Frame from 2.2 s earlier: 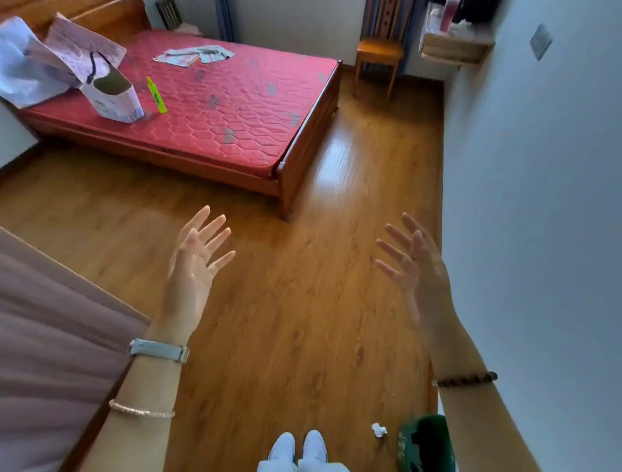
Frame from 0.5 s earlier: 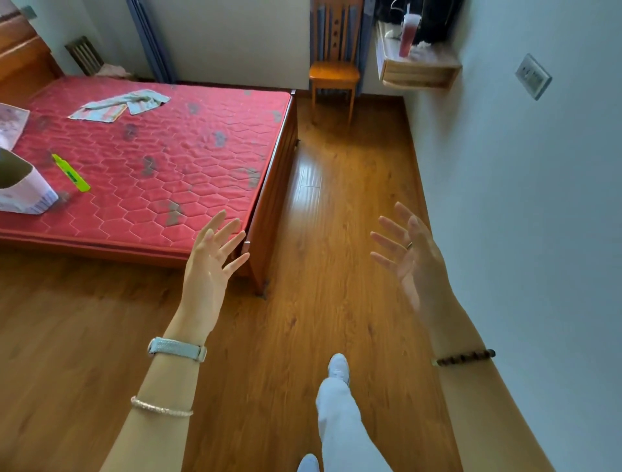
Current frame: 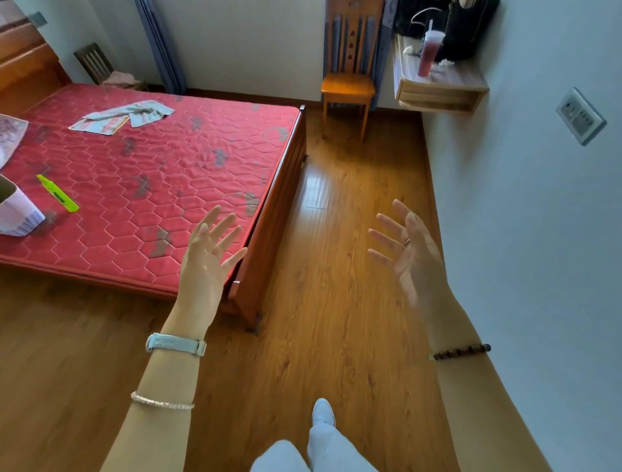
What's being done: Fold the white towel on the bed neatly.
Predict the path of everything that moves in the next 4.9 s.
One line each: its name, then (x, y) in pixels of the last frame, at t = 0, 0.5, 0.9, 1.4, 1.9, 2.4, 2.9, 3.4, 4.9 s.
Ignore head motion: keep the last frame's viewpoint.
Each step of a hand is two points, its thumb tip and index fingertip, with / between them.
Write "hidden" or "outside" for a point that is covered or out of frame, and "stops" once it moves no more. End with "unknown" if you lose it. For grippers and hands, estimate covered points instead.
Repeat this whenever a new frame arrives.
left hand: (208, 225)/(222, 208) (230, 164)/(237, 155) (234, 113)/(242, 109) (242, 74)/(249, 75) (268, 45)/(271, 46) (284, 28)/(284, 30) (282, 12)/(282, 13) (288, 1)/(289, 1) outside
right hand: (401, 213)/(391, 201) (389, 155)/(380, 150) (363, 101)/(359, 100) (351, 70)/(347, 72) (356, 35)/(353, 37) (362, 26)/(359, 32) outside/(354, 6) outside outside

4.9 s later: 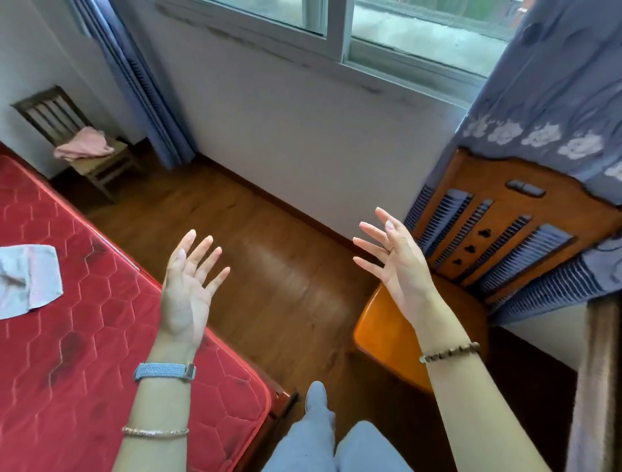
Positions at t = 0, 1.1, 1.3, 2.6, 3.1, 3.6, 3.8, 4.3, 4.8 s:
left hand: (183, 249)/(194, 230) (94, 168)/(95, 161) (70, 161)/(71, 157) outside outside outside outside outside outside
right hand: (384, 222)/(376, 208) (216, 84)/(207, 84) (180, 74)/(171, 75) (10, 37)/(2, 42) outside outside outside outside outside

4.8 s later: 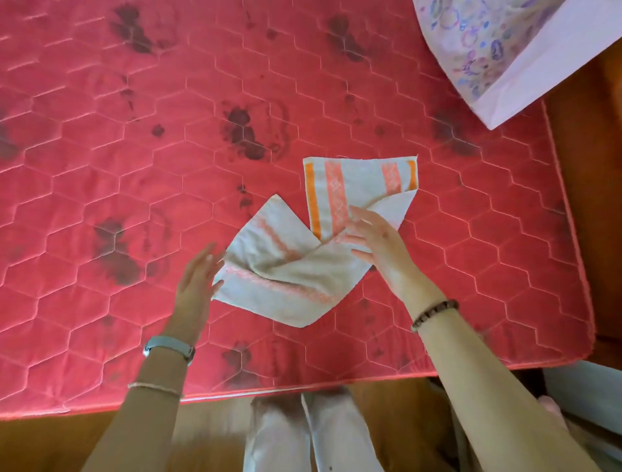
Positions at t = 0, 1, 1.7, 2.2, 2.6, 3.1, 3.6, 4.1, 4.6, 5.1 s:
white towel with orange stripes: (316, 248) (312, 255) (312, 197) outside hidden (230, 74) (272, 244) (277, 244) (277, 237) (276, 237)
left hand: (212, 258)/(216, 244) (229, 278)/(226, 281) (229, 187)/(224, 204) outside unknown
right hand: (353, 220)/(347, 209) (291, 232)/(290, 229) (393, 134)/(393, 156) outside unknown

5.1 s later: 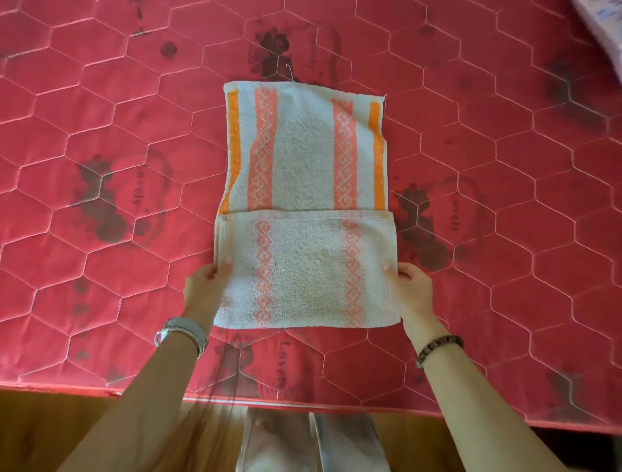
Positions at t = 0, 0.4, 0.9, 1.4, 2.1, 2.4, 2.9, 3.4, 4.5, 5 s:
white towel with orange stripes: (305, 209) (305, 218) (305, 224) (305, 223) (305, 227) (304, 230) (306, 222) (305, 259) stops
left hand: (229, 258)/(227, 282) (221, 287)/(221, 308) (220, 305)/(223, 308) (227, 247)/(227, 240) (233, 150)/(227, 146) (234, 118)/(227, 114) (221, 104)/(215, 94) (206, 224)/(219, 221) (224, 235)/(219, 235) (221, 185)/(223, 180)
right hand: (388, 262)/(386, 266) (394, 289)/(391, 295) (392, 320)/(391, 324) (387, 248)/(386, 241) (377, 143)/(392, 133) (374, 108)/(391, 104) (394, 107)/(396, 103) (392, 239)/(380, 230) (391, 248)/(385, 226) (384, 189)/(390, 170)

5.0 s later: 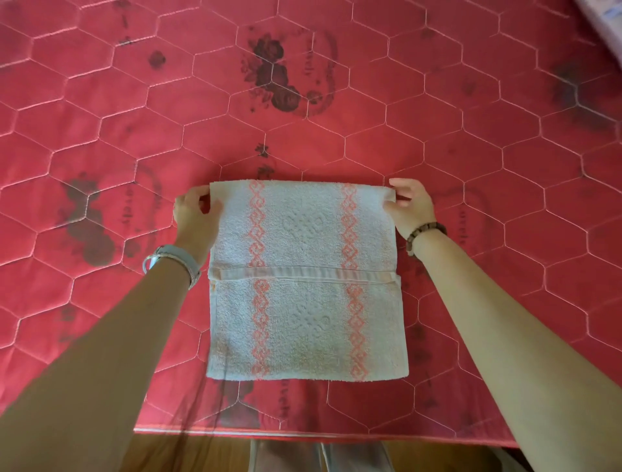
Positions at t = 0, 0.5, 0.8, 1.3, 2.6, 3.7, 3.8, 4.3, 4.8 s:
white towel with orange stripes: (306, 279) (306, 279) (307, 297) (309, 336) (304, 325) (299, 326) (302, 329) (304, 331) (333, 341)
left hand: (215, 202)/(217, 196) (225, 197)/(222, 186) (211, 224)/(214, 211) (203, 356)/(212, 344) (296, 322)/(291, 287) (236, 310)/(220, 278) (222, 322)/(209, 283) (224, 329)/(223, 320) (293, 354)/(288, 305)
right hand: (387, 202)/(393, 182) (378, 200)/(371, 190) (390, 224)/(379, 210) (408, 347)/(398, 333) (308, 320)/(313, 285) (349, 313)/(364, 278) (333, 323)/(341, 287) (247, 332)/(268, 299) (253, 316)/(268, 309)

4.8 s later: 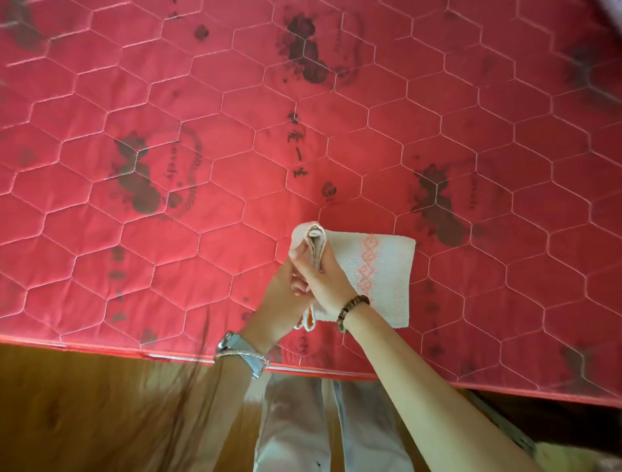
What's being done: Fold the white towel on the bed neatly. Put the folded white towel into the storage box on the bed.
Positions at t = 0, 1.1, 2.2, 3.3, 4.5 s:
white towel with orange stripes: (355, 277) (374, 281) (373, 277) (373, 277) (455, 195)
left hand: (318, 289)/(316, 247) (362, 240)/(336, 233) (358, 250)/(334, 242) (363, 243)/(352, 220) (358, 154)/(338, 123)
right hand: (287, 250)/(297, 249) (407, 266)/(403, 267) (382, 272)/(385, 242) (393, 275)/(417, 248) (618, 99)/(608, 181)

